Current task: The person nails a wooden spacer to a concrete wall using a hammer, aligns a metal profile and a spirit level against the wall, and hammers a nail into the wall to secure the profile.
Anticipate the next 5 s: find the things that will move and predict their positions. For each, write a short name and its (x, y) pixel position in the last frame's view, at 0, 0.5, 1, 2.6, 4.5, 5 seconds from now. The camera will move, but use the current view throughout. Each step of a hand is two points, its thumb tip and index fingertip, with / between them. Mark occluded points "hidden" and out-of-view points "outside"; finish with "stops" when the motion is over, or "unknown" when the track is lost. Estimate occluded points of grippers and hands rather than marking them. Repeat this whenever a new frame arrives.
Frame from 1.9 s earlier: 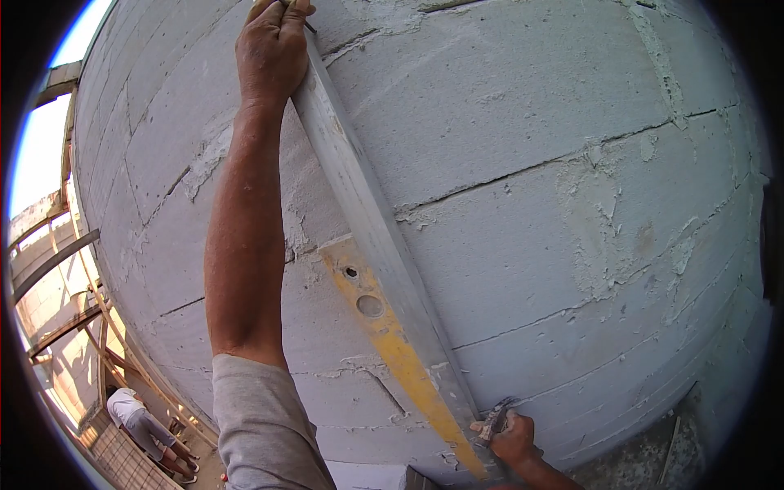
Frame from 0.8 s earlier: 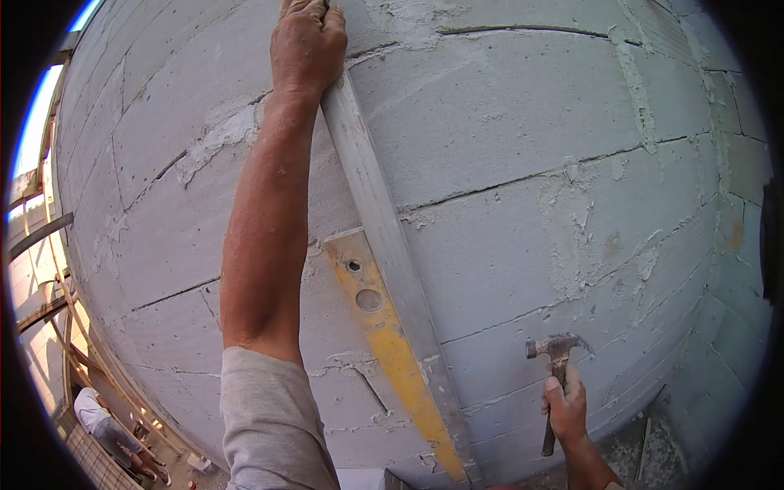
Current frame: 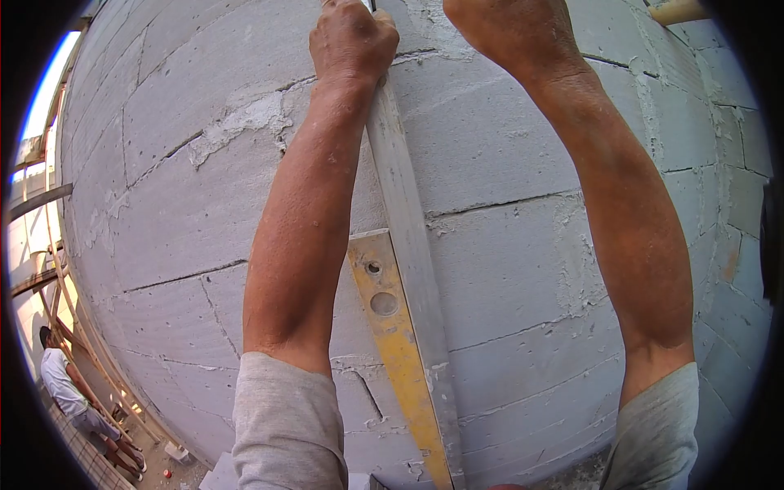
claw hammer with dark handle: (481, 7) outside outside hidden (345, 484) (333, 480)
left hand: (373, 16)/outside (375, 15)/outside (375, 17)/outside (377, 15)/(332, 12) (302, 221)/(273, 204) (305, 212)/(276, 196)

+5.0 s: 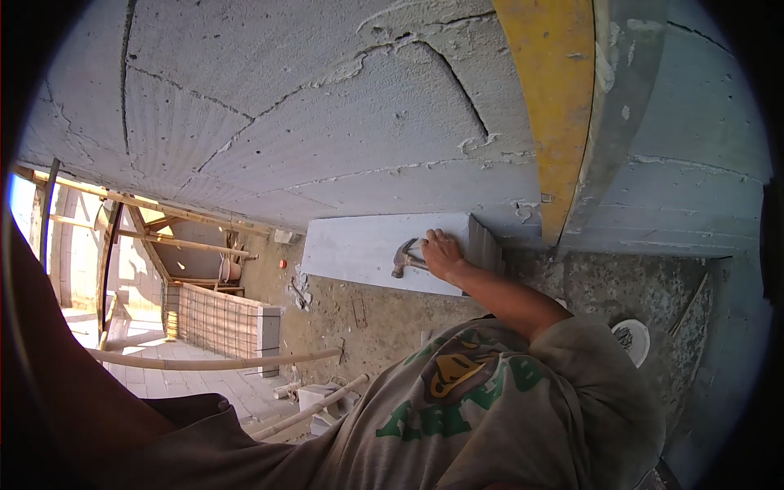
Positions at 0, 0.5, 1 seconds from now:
claw hammer with dark handle: (414, 260) (431, 302) (431, 302)

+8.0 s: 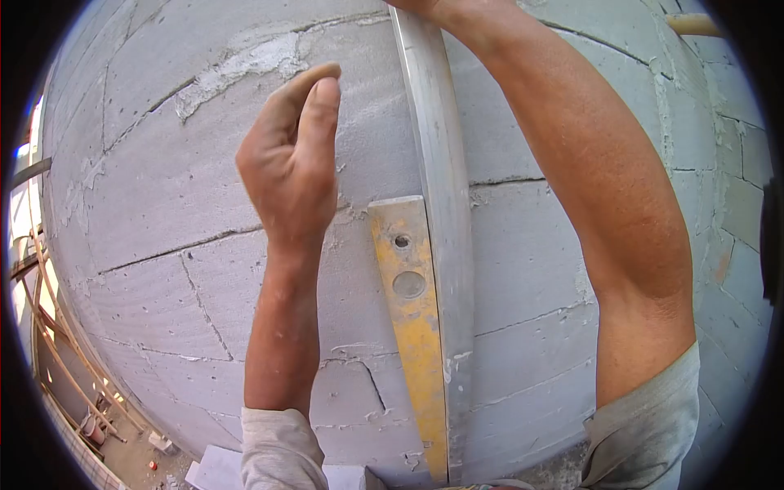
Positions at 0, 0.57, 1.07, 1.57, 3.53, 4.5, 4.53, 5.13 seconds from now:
left hand: (332, 74)/(325, 53) outside outside outside outside outside stops

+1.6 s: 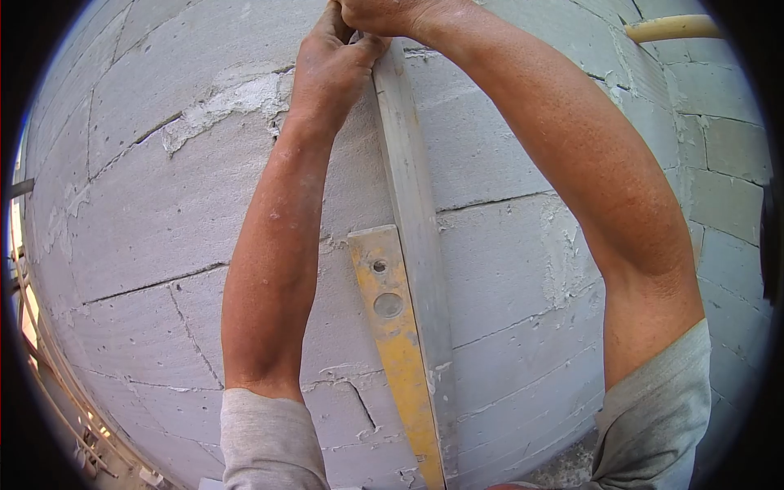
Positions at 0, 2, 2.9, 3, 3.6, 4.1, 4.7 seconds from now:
left hand: (389, 35)/(374, 16) (378, 33)/(378, 25) (380, 33)/(351, 11) stops
right hand: outside outside (604, 17)/(558, 38) outside/(548, 20) (437, 24)/(460, 16) (448, 42)/(467, 39) outside

